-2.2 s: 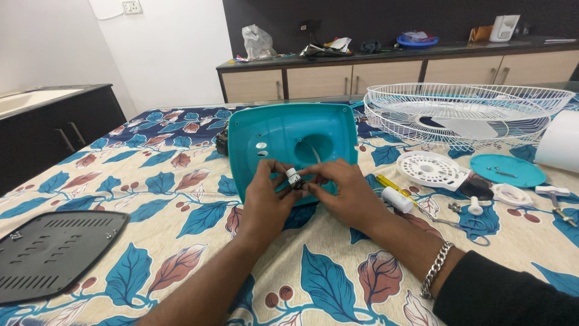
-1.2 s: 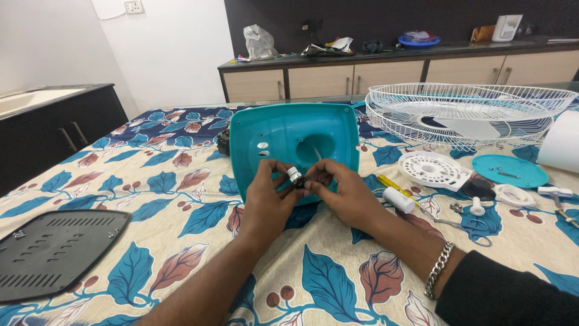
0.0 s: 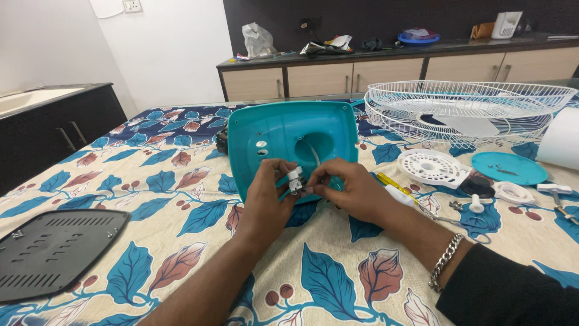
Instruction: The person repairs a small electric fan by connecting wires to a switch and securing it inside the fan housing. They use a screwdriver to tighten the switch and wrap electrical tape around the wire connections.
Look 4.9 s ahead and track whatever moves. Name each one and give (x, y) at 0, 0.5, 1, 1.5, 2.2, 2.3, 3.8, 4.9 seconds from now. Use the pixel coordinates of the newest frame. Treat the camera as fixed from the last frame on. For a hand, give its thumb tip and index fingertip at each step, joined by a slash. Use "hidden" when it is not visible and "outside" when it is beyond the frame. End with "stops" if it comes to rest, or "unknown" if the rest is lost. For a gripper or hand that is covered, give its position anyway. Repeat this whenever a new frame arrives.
left hand: (298, 192)/(288, 169) (303, 191)/(283, 169) (304, 190)/(279, 170) (304, 184)/(274, 163) (306, 185)/(272, 162) (305, 185)/(272, 161) (309, 188)/(274, 165) (308, 188)/(274, 166)
right hand: (314, 193)/(313, 184) (310, 189)/(306, 175) (312, 182)/(310, 177) (315, 179)/(311, 172) (318, 175)/(318, 168) (315, 177)/(314, 172) stops

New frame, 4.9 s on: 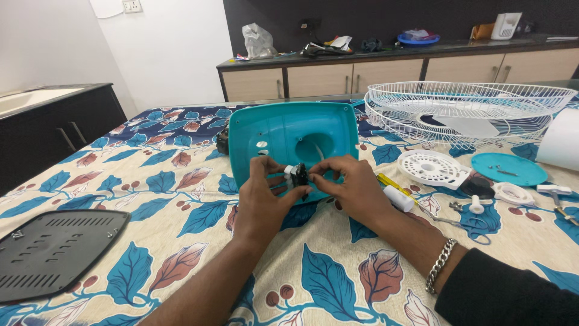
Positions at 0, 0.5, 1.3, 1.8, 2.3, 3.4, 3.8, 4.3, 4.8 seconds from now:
right hand: (313, 180)/(313, 174) (311, 180)/(320, 176) (313, 181)/(320, 176) (312, 183)/(310, 174) (311, 181)/(319, 176) (309, 184)/(309, 172) (314, 189)/(307, 181) (314, 194)/(312, 186) (314, 184)/(314, 179)

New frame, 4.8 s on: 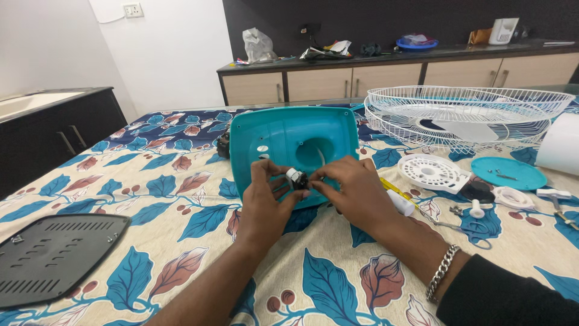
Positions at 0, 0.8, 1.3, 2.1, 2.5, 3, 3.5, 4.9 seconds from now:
teal fan base housing: (294, 154) (294, 154) (294, 154) (294, 154) (294, 154) (296, 156) (310, 157) (303, 161)
black switch with white buttons: (298, 180) (297, 182) (301, 181) (300, 179) (305, 173) (301, 153) (290, 162) (278, 168)
grey cable with thin wires: (321, 158) (316, 161) (315, 160) (312, 159) (314, 158) (304, 170) hidden (285, 170)
left hand: (304, 191)/(277, 169) (298, 181)/(267, 165) (300, 182)/(273, 165) (295, 181)/(277, 163) (270, 162)/(251, 151) (251, 160)/(246, 146) (271, 163)/(275, 155) (276, 172)/(261, 154)
right hand: (314, 188)/(314, 183) (314, 189)/(311, 180) (311, 182)/(310, 172) (308, 178)/(308, 167) (318, 177)/(317, 174) (314, 155)/(311, 151) (299, 160)/(298, 156) (310, 141)/(317, 147)

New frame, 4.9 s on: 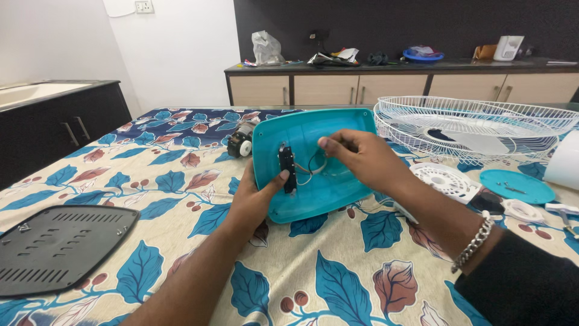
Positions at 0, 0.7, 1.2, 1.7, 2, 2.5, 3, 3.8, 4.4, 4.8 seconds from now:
black switch with white buttons: (288, 168) (276, 165) stops
small metal screw: (119, 232) (119, 232) (119, 232) (119, 232) (119, 232) (119, 232) (119, 232) (119, 232) (132, 206) (140, 191)
left hand: (286, 173)/(271, 154) (275, 168)/(266, 154) (273, 167)/(260, 150) (273, 167)/(262, 150) (275, 167)/(261, 150) (278, 170)/(269, 153) (277, 172)/(268, 159) (152, 176)/(150, 170) (116, 235)/(115, 227) (136, 190)/(142, 188)
right hand: (322, 144)/(327, 150) (330, 177)/(340, 153) (287, 186)/(286, 152) (291, 188)/(282, 164) (291, 185)/(280, 164) (287, 195)/(285, 168) (288, 196)/(285, 168) (287, 204)/(284, 169) stops

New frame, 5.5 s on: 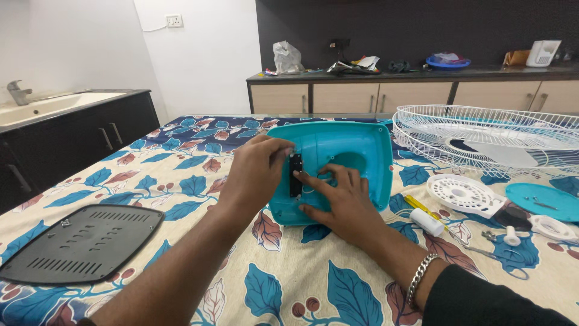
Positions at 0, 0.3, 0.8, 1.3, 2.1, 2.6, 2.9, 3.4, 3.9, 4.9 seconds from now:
left hand: (285, 150)/(292, 144) (282, 152)/(279, 133) (290, 155)/(288, 138) (289, 156)/(289, 148) (291, 152)/(290, 132) (291, 152)/(292, 132) (292, 149)/(293, 148) (291, 148)/(293, 145) (293, 154)/(294, 148) (295, 155)/(299, 126)

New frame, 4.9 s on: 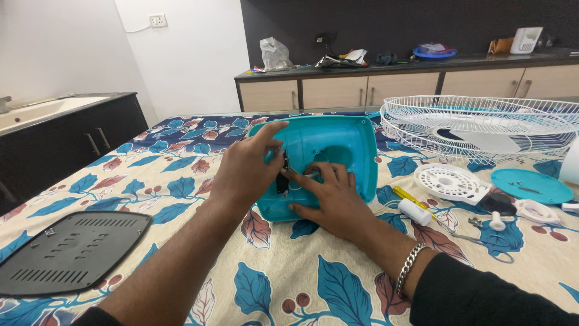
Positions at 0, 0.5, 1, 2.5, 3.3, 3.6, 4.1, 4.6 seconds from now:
yellow screwdriver: (408, 197) (408, 197) (408, 197) (410, 197) (414, 185) (409, 133) (318, 167) (310, 169)
left hand: (282, 152)/(285, 122) (278, 150)/(278, 124) (281, 147)/(268, 119) (282, 172)/(272, 162) (284, 174)/(274, 164) (280, 169)/(252, 138) (290, 161)/(282, 143) (290, 163)/(283, 144)
right hand: (293, 212)/(285, 174) (293, 210)/(285, 173) (293, 211)/(285, 174) (403, 191)/(414, 177) (393, 179)/(404, 177) (411, 114)/(424, 118) (308, 178)/(302, 156) (297, 176)/(299, 159)

